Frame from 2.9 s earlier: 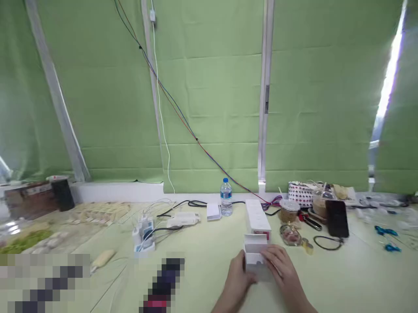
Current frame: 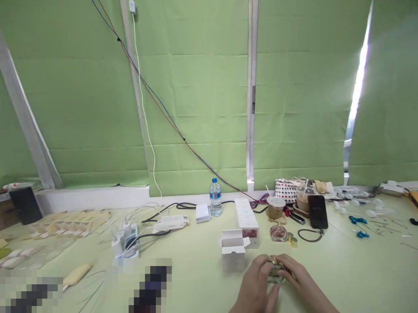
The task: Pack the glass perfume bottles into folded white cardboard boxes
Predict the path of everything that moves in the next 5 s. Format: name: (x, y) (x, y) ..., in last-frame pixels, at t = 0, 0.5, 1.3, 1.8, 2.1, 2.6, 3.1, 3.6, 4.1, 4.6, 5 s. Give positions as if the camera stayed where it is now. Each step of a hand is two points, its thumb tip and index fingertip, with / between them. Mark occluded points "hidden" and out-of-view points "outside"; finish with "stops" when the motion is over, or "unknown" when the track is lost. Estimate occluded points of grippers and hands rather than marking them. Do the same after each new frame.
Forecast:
greenish glass perfume bottle: (276, 270) (272, 271) (272, 267) (272, 267) (273, 273) (275, 283) (275, 284) (273, 285) (271, 272) stops
yellow perfume cap: (294, 243) (292, 241) (289, 260) (293, 259) (296, 253) (296, 253) (296, 253) (296, 253) (292, 252) (294, 254) (284, 250)
left hand: (274, 288)/(270, 265) (269, 283)/(266, 258) (271, 275)/(265, 255) (268, 276)/(264, 254) (270, 273)/(273, 262) (275, 270)/(279, 271) (276, 271)/(280, 271) (272, 273)/(277, 271) (270, 269)/(269, 255) (268, 285)/(268, 257) (269, 287)/(271, 267)
right hand: (279, 268)/(270, 260) (291, 239)/(295, 239) (291, 261)/(281, 257) (293, 259)/(289, 257) (283, 259)/(284, 266) (282, 260)/(280, 260) (281, 260)/(278, 261) (278, 264)/(277, 266) (297, 250)/(291, 247) (291, 251)/(293, 244) (287, 251)/(285, 245)

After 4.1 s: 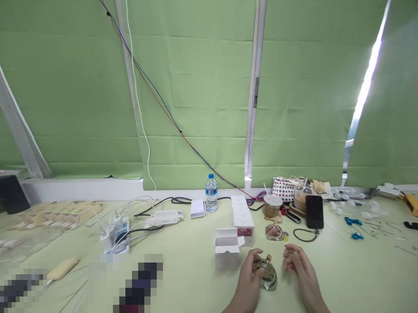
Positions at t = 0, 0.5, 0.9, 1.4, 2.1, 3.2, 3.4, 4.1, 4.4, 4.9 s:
white perfume box with yellow picture: (227, 252) (227, 252) (227, 252) (227, 252) (227, 252) (226, 258) (228, 258) (229, 258) (230, 256) (234, 258)
greenish glass perfume bottle: (266, 274) (267, 271) (268, 272) (268, 273) (269, 276) (225, 255) (228, 255) (228, 249) (229, 248) (232, 250)
yellow perfume cap: (287, 253) (289, 254) (279, 251) (271, 261) (272, 265) (231, 251) (233, 253) hidden hidden hidden
left hand: (264, 270)/(264, 255) (261, 285)/(263, 257) (262, 287)/(265, 268) (264, 288)/(266, 268) (239, 285)/(237, 283) (229, 262)/(223, 243) (229, 263)/(223, 243) (225, 258)/(216, 244) (224, 261)/(220, 245) (225, 268)/(220, 243)
right hand: (293, 252)/(287, 248) (286, 251)/(288, 244) (283, 253)/(281, 246) (276, 263)/(269, 257) (275, 270)/(264, 255) (232, 259)/(222, 250) (230, 264)/(226, 253) (237, 249)/(233, 237) (254, 239)/(250, 235) (247, 242)/(244, 238)

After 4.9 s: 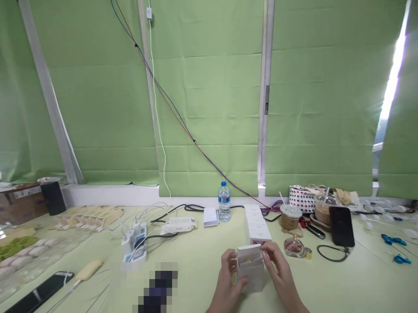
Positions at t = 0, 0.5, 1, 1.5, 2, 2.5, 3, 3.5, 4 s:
left hand: (242, 282)/(235, 254) (246, 281)/(238, 260) (246, 280)/(244, 264) (246, 277)/(243, 266) (243, 269)/(245, 268) (246, 269)/(246, 265) (246, 270)/(239, 261) (241, 263)/(239, 268) (242, 263)/(240, 267)
right hand: (265, 254)/(261, 249) (259, 255)/(258, 252) (262, 259)/(253, 262) (266, 249)/(264, 244) (260, 257)/(253, 254) (266, 263)/(252, 261) (258, 261)/(249, 262) stops

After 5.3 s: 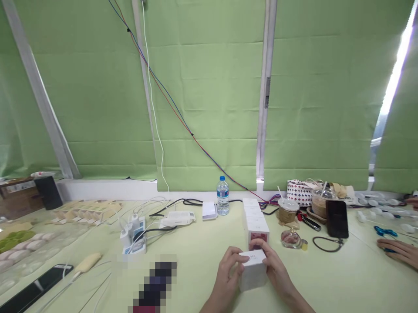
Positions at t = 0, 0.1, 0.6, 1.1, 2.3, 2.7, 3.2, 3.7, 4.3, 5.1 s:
white perfume box with yellow picture: (253, 270) (253, 271) (257, 277) (250, 264) (250, 266) (242, 266) (245, 267) (247, 267) (248, 263) (259, 243)
left hand: (242, 264)/(249, 264) (245, 270)/(251, 266) (249, 277)/(247, 251) (246, 266)/(246, 250) (250, 271)/(240, 244) (238, 264)/(237, 244) (244, 309)/(238, 241) (246, 296)/(237, 241) (249, 312)/(236, 240) unknown
right hand: (262, 261)/(252, 246) (261, 258)/(253, 243) (263, 244)/(256, 249) (262, 255)/(249, 250) (256, 259)/(255, 239) (253, 298)/(253, 237) (251, 295)/(254, 236) (250, 292)/(251, 242) (255, 265)/(248, 244) (266, 250)/(259, 235)

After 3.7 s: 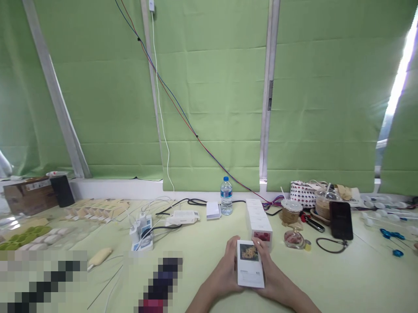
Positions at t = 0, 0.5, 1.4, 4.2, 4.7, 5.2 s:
white perfume box with yellow picture: (250, 264) (252, 260) (263, 242) (263, 246) stops
white perfume box with pink picture: (184, 217) (184, 217) (184, 217) (228, 220) (232, 230) (228, 232)
white folded cardboard insert: (213, 210) (213, 210) (213, 210) (213, 210) (213, 210) (205, 229)
left hand: (250, 291)/(241, 238) (252, 307)/(239, 238) unknown
right hand: (253, 288)/(254, 240) (258, 263)/(251, 242) (269, 249)/(263, 234) (258, 258)/(254, 260) (261, 264)/(253, 268) (245, 276)/(234, 273)

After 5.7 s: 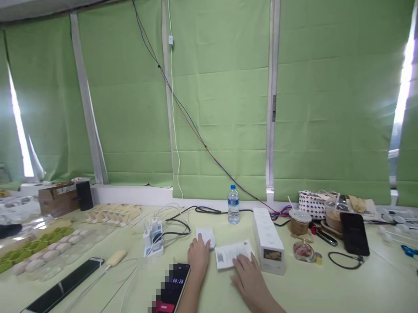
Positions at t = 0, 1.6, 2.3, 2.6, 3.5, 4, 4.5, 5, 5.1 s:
white perfume box with pink picture: (234, 255) (226, 250) (233, 248) (240, 251) (268, 266) (270, 274) (278, 264) (279, 264) (281, 265)
white folded cardboard insert: (206, 237) (251, 260) (248, 288) (235, 275) (230, 261) stops
right hand: (233, 274)/(231, 260) (256, 265)/(249, 257) (250, 272)/(248, 270) (250, 262)/(251, 269) (279, 263)/(279, 245) (281, 277)/(276, 257) (290, 267)/(288, 247) stops

